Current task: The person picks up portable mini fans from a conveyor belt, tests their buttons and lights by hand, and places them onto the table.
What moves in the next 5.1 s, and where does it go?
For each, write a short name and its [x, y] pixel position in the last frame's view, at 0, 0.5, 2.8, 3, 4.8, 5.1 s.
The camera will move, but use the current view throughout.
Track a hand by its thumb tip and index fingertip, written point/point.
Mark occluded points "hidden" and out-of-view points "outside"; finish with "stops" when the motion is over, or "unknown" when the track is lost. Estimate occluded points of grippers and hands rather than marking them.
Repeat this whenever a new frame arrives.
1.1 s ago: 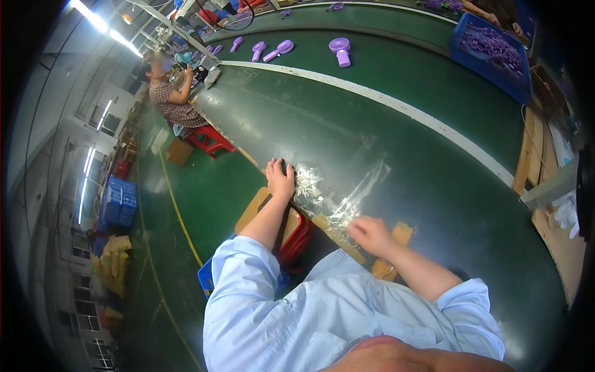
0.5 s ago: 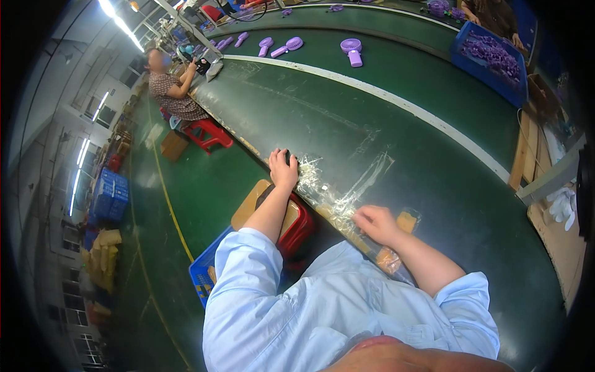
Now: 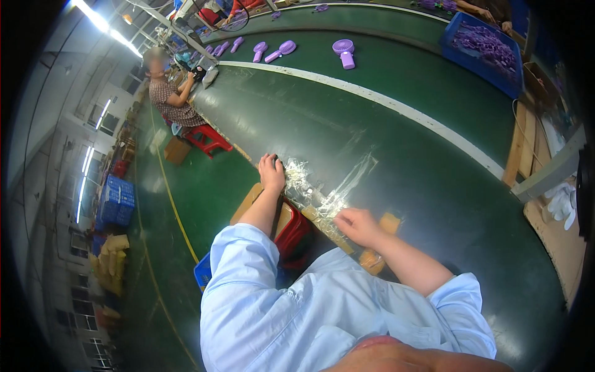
left hand: [278, 161]/[273, 155] [281, 161]/[273, 158] [218, 197]/[239, 155] [219, 190]/[241, 153] [235, 174]/[252, 153] [301, 165]/[292, 152]

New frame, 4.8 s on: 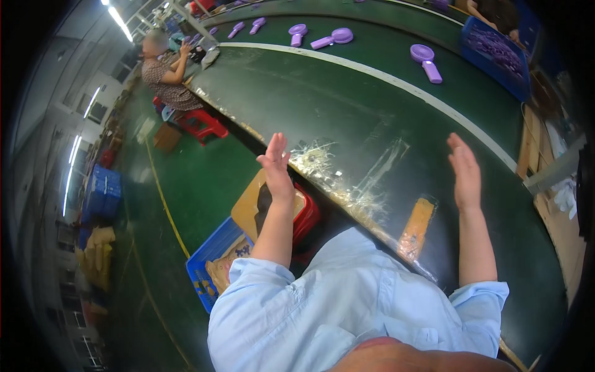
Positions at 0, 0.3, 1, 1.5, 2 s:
left hand: [260, 155]/[277, 134] [326, 152]/[317, 137] [332, 154]/[325, 142] [335, 155]/[352, 142] [137, 271]/[146, 289]
right hand: [461, 151]/[456, 136] [415, 164]/[421, 148] [408, 167]/[409, 159] stops

